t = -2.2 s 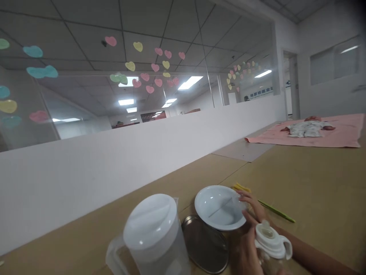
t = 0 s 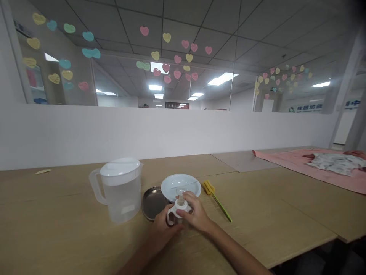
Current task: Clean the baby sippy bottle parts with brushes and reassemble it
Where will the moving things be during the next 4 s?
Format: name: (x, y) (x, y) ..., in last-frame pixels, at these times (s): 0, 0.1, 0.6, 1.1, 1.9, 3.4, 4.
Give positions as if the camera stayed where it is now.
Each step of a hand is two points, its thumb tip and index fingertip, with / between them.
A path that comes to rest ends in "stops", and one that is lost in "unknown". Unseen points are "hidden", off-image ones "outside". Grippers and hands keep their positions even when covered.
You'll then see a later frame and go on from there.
white screw ring with nipple: (181, 202) (181, 201) (182, 203) (179, 201) (197, 167) (183, 181) (181, 179)
left hand: (183, 223)/(180, 207) (183, 223)/(181, 209) (184, 227)/(179, 210) (182, 225)/(178, 209) (183, 228)/(179, 209) (183, 178)/(181, 174) (179, 172)/(175, 162)
right hand: (177, 211)/(175, 200) (177, 212)/(175, 200) (192, 197)/(186, 188) (180, 209)/(177, 196) (193, 168)/(198, 160) (180, 187)/(179, 176) (181, 193)/(182, 181)

